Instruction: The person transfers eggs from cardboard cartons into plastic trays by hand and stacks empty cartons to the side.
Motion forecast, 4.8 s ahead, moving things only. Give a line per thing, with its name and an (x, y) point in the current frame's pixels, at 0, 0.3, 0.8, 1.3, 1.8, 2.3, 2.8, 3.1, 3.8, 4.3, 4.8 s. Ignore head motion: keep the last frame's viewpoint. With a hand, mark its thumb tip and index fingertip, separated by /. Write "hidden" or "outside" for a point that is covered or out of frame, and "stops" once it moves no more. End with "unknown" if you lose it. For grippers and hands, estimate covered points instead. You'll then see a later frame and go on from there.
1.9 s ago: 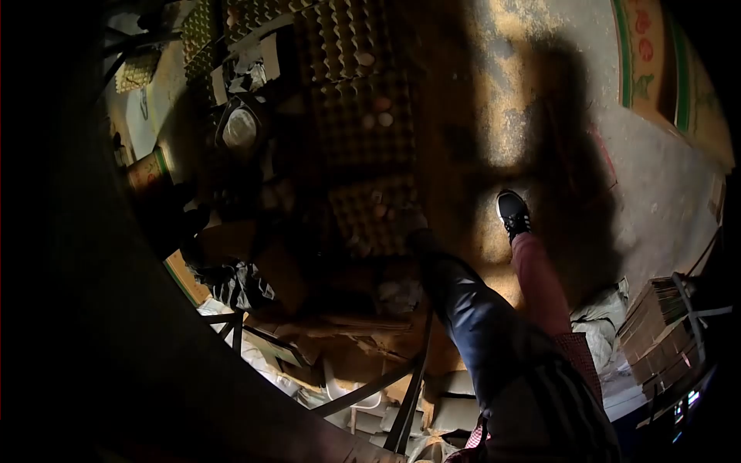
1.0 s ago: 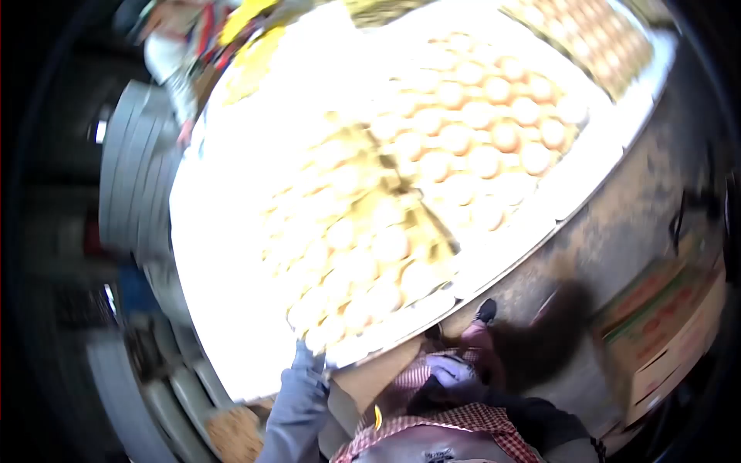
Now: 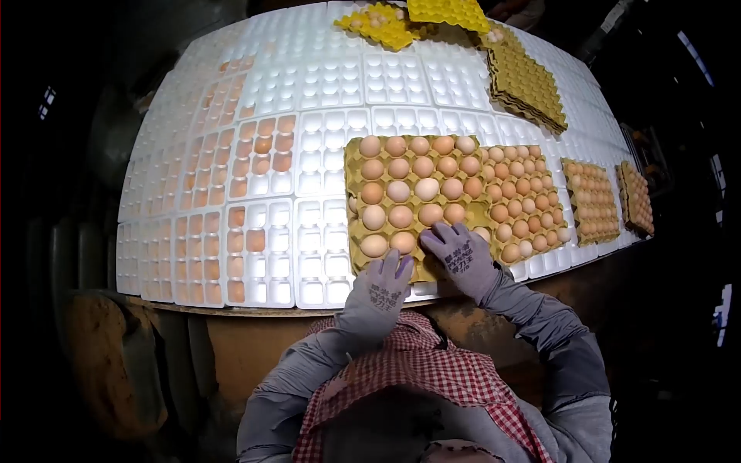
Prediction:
light brown egg: (374, 245) (380, 245) (276, 284) (264, 261) (254, 241) (254, 241) (254, 241) hidden hidden hidden hidden
light brown egg: (403, 242) (406, 242) (296, 278) (286, 257) (277, 240) (277, 240) (277, 240) hidden hidden hidden hidden
brown egg: (432, 240) (482, 203) (345, 278) (310, 293) (310, 293) (310, 293) (310, 293) (310, 293) (310, 293) hidden hidden
pale egg: (374, 216) (374, 216) (374, 216) (374, 216) (374, 216) (372, 219) (340, 183) (255, 221) hidden hidden hidden
brown egg: (372, 192) (372, 192) (372, 192) (372, 192) (372, 192) (372, 192) (365, 191) (270, 211) hidden hidden hidden
light brown egg: (372, 168) (372, 168) (372, 168) (372, 168) (372, 168) (372, 168) (372, 168) (372, 168) (372, 168) (338, 148) hidden
light brown egg: (369, 146) (369, 146) (369, 146) (369, 146) (369, 146) (369, 146) (369, 146) (369, 146) (369, 146) (369, 146) (371, 129)
left hand: (412, 286)/(407, 265) (396, 271)/(401, 243) (310, 291)/(285, 275) (274, 242)/(267, 229) (378, 261)/(375, 234) (375, 232)/(369, 202) (361, 211)/(345, 184) (274, 226)/(260, 211) (283, 180)/(275, 162) (354, 152)/(345, 134) (383, 152)/(381, 128)
right hand: (433, 258)/(433, 238) (481, 217)/(471, 188) (345, 294)/(343, 265) (286, 250)/(281, 234) (409, 225)/(405, 203) (428, 187)/(418, 165) (428, 199)/(426, 171) (310, 214)/(304, 193) (306, 179)/(302, 157) (439, 154)/(437, 142) (437, 143)/(434, 119)

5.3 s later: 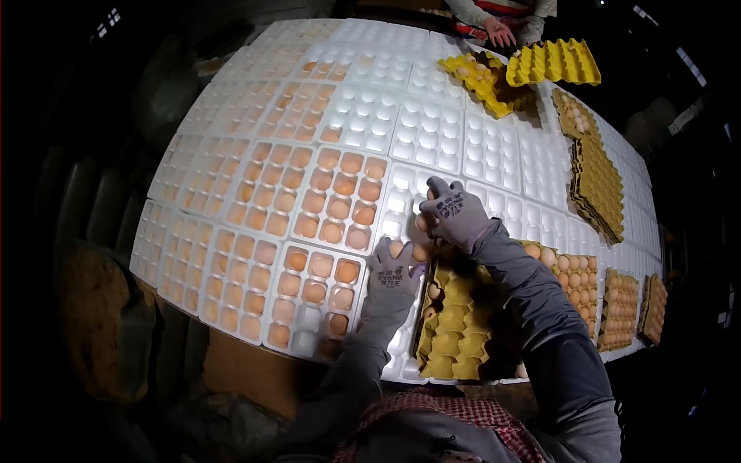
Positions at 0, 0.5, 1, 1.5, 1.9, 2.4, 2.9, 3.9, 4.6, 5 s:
brown egg: hidden hidden (525, 299) (525, 299) (524, 300) (368, 322) (319, 350) hidden hidden hidden
brown egg: hidden hidden (542, 300) (542, 300) (542, 302) (440, 329) hidden hidden hidden hidden
brown egg: hidden hidden (521, 324) (521, 324) (521, 324) (521, 324) (521, 324) (521, 324) (521, 324) (484, 322)
pale egg: (508, 367) (508, 367) (508, 367) (508, 367) (508, 367) hidden hidden (507, 368) (481, 356) (464, 347)
left hand: (417, 264)/(409, 241) (403, 192)/(399, 174) (531, 261)/(543, 239) (536, 268)/(532, 247) (538, 309)/(542, 287) (380, 345)/(359, 323) (317, 363)/(301, 345) (511, 389)/(523, 367) (519, 360)/(525, 340) (497, 338)/(480, 313)
right hand: (436, 231)/(429, 210) (415, 185)/(412, 174) (555, 259)/(554, 249) (554, 283)/(552, 271) (543, 318)/(547, 289) (445, 350)/(452, 317) (394, 297)/(393, 277) (516, 386)/(526, 372) (531, 364)/(535, 341) (521, 341)/(531, 318)

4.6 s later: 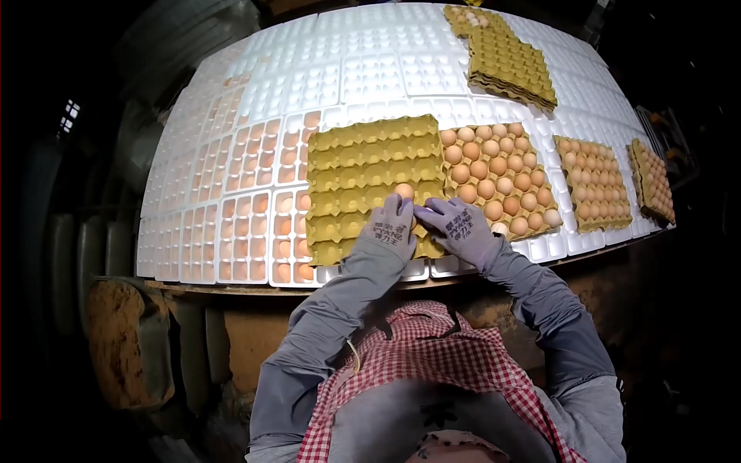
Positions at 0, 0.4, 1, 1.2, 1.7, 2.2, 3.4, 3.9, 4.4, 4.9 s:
olive cardboard egg carton: (375, 188) (375, 188) (375, 188) (375, 188) (383, 198) (520, 59) (512, 59) stops
brown egg: (403, 192) (326, 186) hidden hidden hidden hidden hidden hidden hidden hidden
pale egg: (358, 231) (330, 222) hidden hidden hidden hidden hidden hidden hidden hidden
brown egg: hidden hidden hidden hidden hidden hidden (412, 200) (397, 156) hidden hidden
left hand: (407, 228)/(401, 203) (316, 186)/(317, 179) (289, 106)/(289, 101) (297, 94)/(295, 84) (320, 95)/(313, 82) (320, 108)/(325, 99) (393, 215)/(393, 196) (384, 181)/(376, 157) (280, 106)/(273, 95) (285, 92)/(282, 87)
right hand: (436, 236)/(423, 205) (409, 211)/(407, 182) (320, 121)/(323, 114) (307, 96)/(308, 88) (390, 239)/(369, 218) (530, 107)/(522, 68) (416, 207)/(411, 184) (395, 169)/(397, 147) (294, 88)/(292, 79) (289, 71)/(286, 64)

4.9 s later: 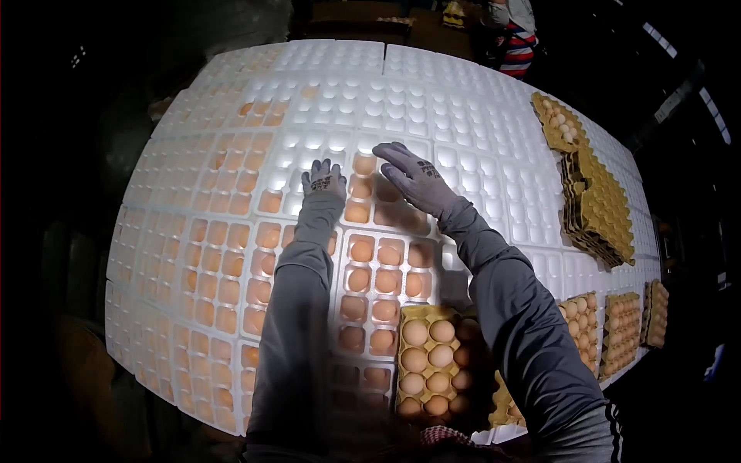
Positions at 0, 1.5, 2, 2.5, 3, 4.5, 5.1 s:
brown egg: hidden (418, 364) (288, 236) hidden hidden hidden hidden
brown egg: hidden (444, 362) (313, 237) hidden hidden hidden hidden
left hand: (344, 175)/(338, 160) (433, 397)/(442, 376) (320, 251)/(300, 228) (288, 165)/(281, 155) (358, 294)/(360, 267) (472, 302)/(474, 279) (462, 209)/(461, 185)
right hand: (386, 175)/(378, 152) (464, 397)/(469, 374) (403, 179)/(404, 162) (292, 151)/(292, 140) (492, 321)/(486, 301) (479, 275)/(480, 257) (532, 282)/(528, 262)

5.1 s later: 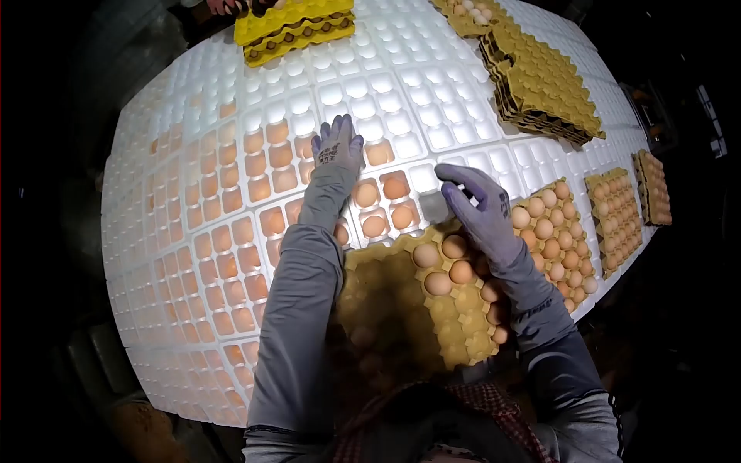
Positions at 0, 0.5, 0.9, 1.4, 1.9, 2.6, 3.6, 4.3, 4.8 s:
pale egg: hidden (484, 241) (508, 235) (501, 217) hidden hidden hidden hidden hidden
brown egg: (438, 284) (438, 284) (438, 284) (454, 250) hidden hidden hidden hidden hidden
brown egg: (461, 272) (461, 272) (461, 272) (484, 250) hidden hidden hidden hidden hidden
light brown egg: (426, 255) (426, 255) (455, 241) (430, 234) hidden hidden hidden hidden hidden
light brown egg: hidden hidden hidden hidden hidden (367, 339) (366, 389) (393, 273) hidden
light brown egg: hidden hidden hidden hidden hidden (377, 363) (387, 403) (419, 284) (403, 117)
left hand: (358, 140)/(349, 116) (438, 273)/(438, 246) (468, 250)/(462, 224) (452, 268)/(442, 236) (339, 106)/(333, 95) (354, 304)/(359, 281) (376, 398)/(381, 381) (419, 305)/(412, 271) (411, 121)/(401, 112)
right hand: (440, 198)/(432, 175) (497, 246)/(495, 230) (521, 247)/(512, 224) (487, 263)/(483, 233) (356, 111)/(355, 99) (508, 312)/(493, 297) (520, 346)/(516, 316) (417, 169)/(414, 161) (499, 197)/(487, 178)

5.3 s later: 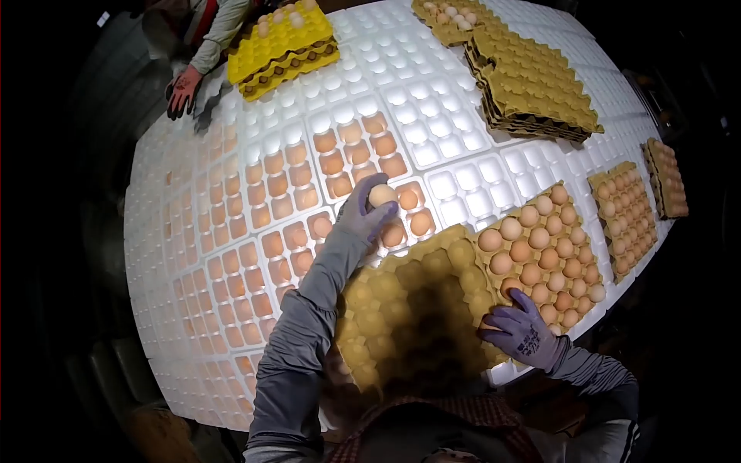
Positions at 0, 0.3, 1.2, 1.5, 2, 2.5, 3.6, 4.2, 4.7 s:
olive cardboard egg carton: (411, 313) (411, 313) (525, 125) (541, 71) (524, 61) stops
light brown egg: (382, 197) (447, 187) hidden hidden hidden hidden hidden hidden hidden
brown egg: (491, 324) (490, 210) hidden hidden hidden hidden hidden hidden hidden
light brown egg: hidden hidden (538, 348) (538, 348) (526, 364) hidden hidden hidden hidden
brown egg: hidden hidden hidden (596, 316) (600, 314) (604, 283) hidden hidden hidden
brown egg: hidden hidden hidden hidden hidden hidden (541, 303) (548, 297) (576, 256)
left hand: (396, 204)/(387, 177) (456, 197)/(452, 170) (384, 359)/(361, 312) (509, 365)/(496, 345) (533, 365)/(520, 350) (559, 344)/(563, 323) (444, 368)/(420, 352) (523, 313)/(517, 301) (541, 339)/(532, 330)
right hand: (498, 342)/(486, 334) (493, 226)/(492, 203) (614, 192)/(605, 187) (598, 128)/(586, 130) (601, 309)/(593, 297) (590, 301)/(582, 274) (459, 356)/(446, 344) (543, 304)/(537, 294) (579, 270)/(562, 248)

